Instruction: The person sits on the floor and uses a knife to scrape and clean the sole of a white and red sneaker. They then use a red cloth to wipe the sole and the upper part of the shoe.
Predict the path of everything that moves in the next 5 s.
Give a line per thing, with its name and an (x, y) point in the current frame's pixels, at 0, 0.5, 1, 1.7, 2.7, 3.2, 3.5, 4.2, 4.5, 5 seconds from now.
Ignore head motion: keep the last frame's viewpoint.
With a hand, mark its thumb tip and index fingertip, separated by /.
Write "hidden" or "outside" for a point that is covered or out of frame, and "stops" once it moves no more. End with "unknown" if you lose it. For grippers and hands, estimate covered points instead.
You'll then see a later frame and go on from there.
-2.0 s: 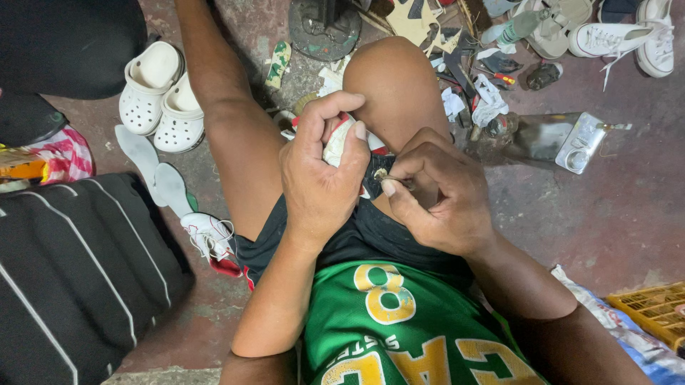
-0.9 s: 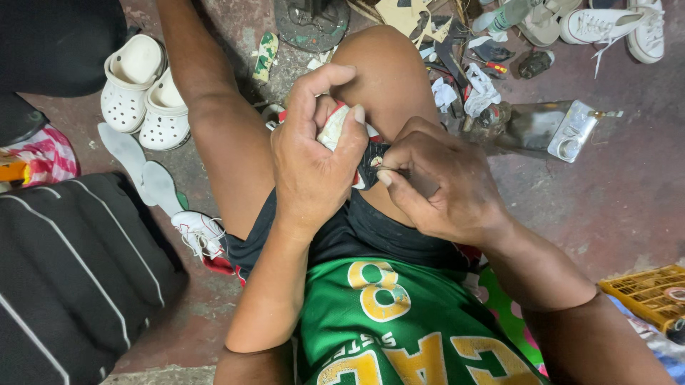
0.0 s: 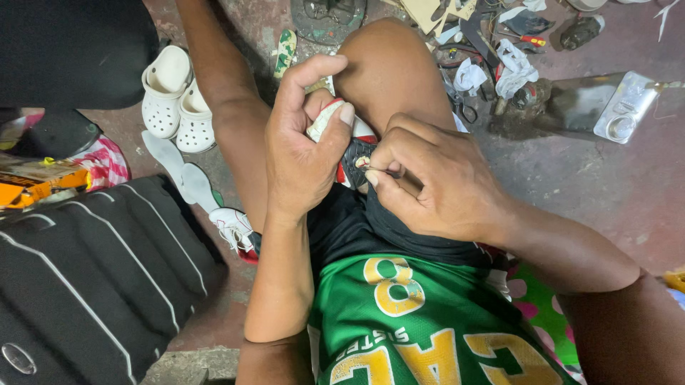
white and red sneaker with black heel: (353, 143) (357, 139) (362, 139) (360, 139) (360, 143) (365, 142) (368, 139) (363, 144) (363, 145) (340, 143)
small thin stick tool: (392, 173) (394, 172) (398, 171) (398, 175) (396, 181) (401, 178) (402, 177) (386, 177) (384, 179) (413, 170)
left hand: (352, 112)/(337, 70) (351, 111)/(340, 74) (352, 109)/(339, 70) (352, 110)/(337, 70) (356, 116)/(343, 75) (358, 113)/(343, 75) (361, 109)/(343, 71) (357, 116)/(340, 68) (360, 116)/(344, 70) (333, 117)/(322, 81)
right hand: (374, 175)/(383, 166) (374, 170)/(383, 166) (381, 170)/(391, 164) (380, 178)/(387, 165) (378, 181)/(390, 171) (377, 178)/(391, 170) (383, 179)/(395, 170) (378, 185)/(394, 174) (378, 189)/(391, 174) (389, 174)/(402, 167)

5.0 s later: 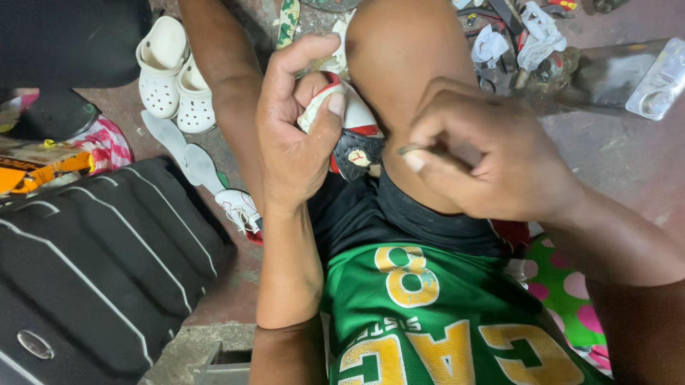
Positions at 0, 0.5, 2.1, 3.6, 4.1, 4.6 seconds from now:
white and red sneaker with black heel: (353, 126) (324, 125) (348, 85) (320, 45) (293, 104) (297, 164)
small thin stick tool: (437, 154) (535, 52) hidden hidden (627, 7) hidden
long dark knife: hidden hidden hidden hidden outside (620, 100)
left hand: (345, 97)/(331, 56) (307, 98)/(301, 68) (343, 80)/(346, 56) (285, 31)/(285, 15) (263, 89)/(263, 50) (270, 148)/(274, 102)
right hand: (410, 159)/(425, 151) (542, 48)/(552, 49) unknown

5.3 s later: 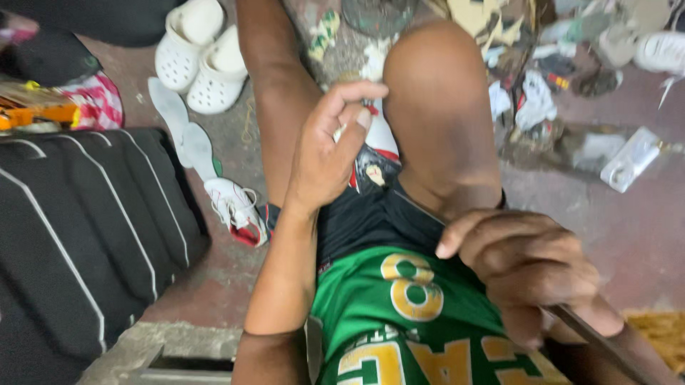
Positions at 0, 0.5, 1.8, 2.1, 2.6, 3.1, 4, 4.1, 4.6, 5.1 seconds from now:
white and red sneaker with black heel: (375, 144) (373, 144) (383, 143) (382, 144) (385, 145) (387, 145) (392, 141) stops
long dark knife: (562, 312) (489, 295) (536, 205) (517, 215) (500, 241) (495, 259) (525, 205) (545, 189) (549, 220) (520, 240)
right hand: (553, 343)/(497, 290) (445, 330)/(449, 283) (521, 210)/(499, 250) (501, 222)/(473, 237) (479, 266)/(462, 251) (460, 280)/(460, 258) (493, 217)/(478, 232) (520, 198)/(490, 220) (543, 230)/(490, 236) (480, 250)/(472, 244)

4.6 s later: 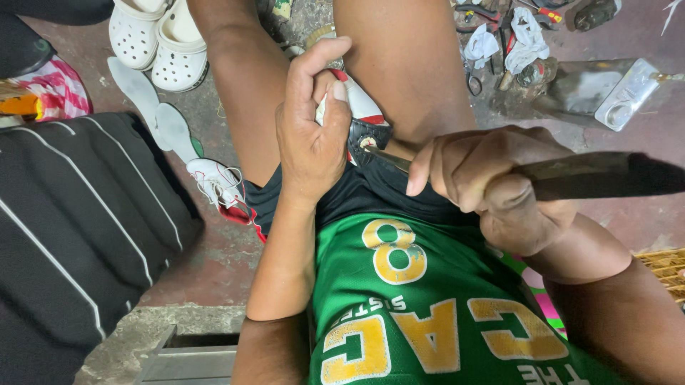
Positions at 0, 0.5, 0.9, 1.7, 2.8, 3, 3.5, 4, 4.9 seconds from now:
long dark knife: (530, 179) (501, 204) (489, 203) (515, 148) (483, 216) (483, 211) (492, 187) (427, 275) (498, 225)
right hand: (521, 190)/(470, 202) (457, 219)/(452, 213) (440, 211)/(449, 213) (474, 168)/(459, 178) (426, 237)/(449, 215) (434, 227)/(448, 214) (449, 204)/(446, 200) (386, 283)/(405, 243) (468, 251)/(450, 226)

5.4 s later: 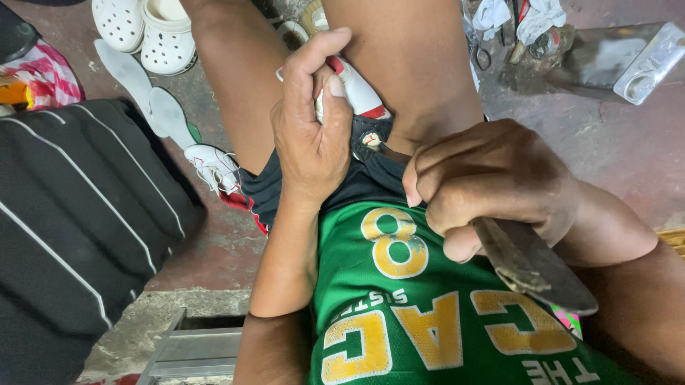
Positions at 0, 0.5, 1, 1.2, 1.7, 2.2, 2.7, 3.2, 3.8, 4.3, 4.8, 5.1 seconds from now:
white and red sneaker with black heel: (364, 104) (366, 97) (365, 103) (359, 105) (360, 102) (358, 100) (352, 99) (313, 92) (286, 89) (292, 94) (286, 118) (287, 121)
long dark knife: (492, 230) (519, 179) (514, 200) (498, 226) (490, 228) (488, 186) (531, 159) (595, 182) (365, 108) (352, 106) (346, 125) (338, 140)
left hand: (336, 77)/(333, 46) (338, 73)/(332, 41) (338, 75)/(328, 42) (332, 75)/(323, 42) (335, 73)/(327, 41) (334, 77)/(328, 43) (322, 85)/(311, 54) (268, 68)/(263, 37) (224, 81)/(220, 48) (277, 149)/(275, 118) (285, 175)/(280, 160) (280, 187)/(275, 172)
right hand: (440, 270)/(452, 226) (487, 195)/(473, 206) (466, 214)/(464, 207) (455, 260)/(454, 225) (435, 258)/(447, 219) (430, 195)/(445, 197) (482, 181)/(466, 175) (554, 200)/(501, 183) (318, 156)/(312, 63) (320, 149)/(312, 72) (326, 170)/(305, 98) (331, 176)/(301, 113)

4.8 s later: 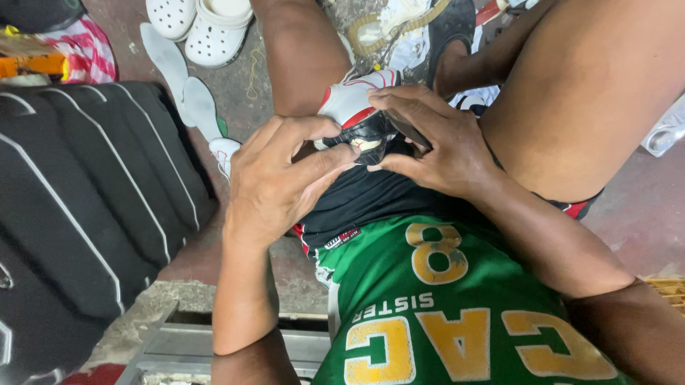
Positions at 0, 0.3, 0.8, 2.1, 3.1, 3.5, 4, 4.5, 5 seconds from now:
white and red sneaker with black heel: (355, 111) (355, 114) (354, 119) (361, 96) (388, 76) (393, 77) (399, 78) (407, 84) (405, 82)
long dark knife: (408, 129) (394, 142) (390, 145) (429, 118) (673, 185) (660, 159) (636, 154) (588, 157) (572, 130)
left hand: (345, 166)/(348, 150) (339, 177)/(342, 162) (337, 168)/(332, 159) (404, 159)/(308, 68) (411, 135)/(370, 38) (409, 137)/(376, 45) (408, 143)/(392, 50) (412, 147)/(397, 54) (413, 139)/(394, 53)
right hand: (376, 169)/(376, 96) (377, 175)/(367, 110) (376, 175)/(366, 114) (380, 149)/(396, 76) outside/(549, 200) (650, 171)/(550, 169) (628, 177)/(532, 176) (538, 177)/(496, 180) (525, 147)/(493, 163)

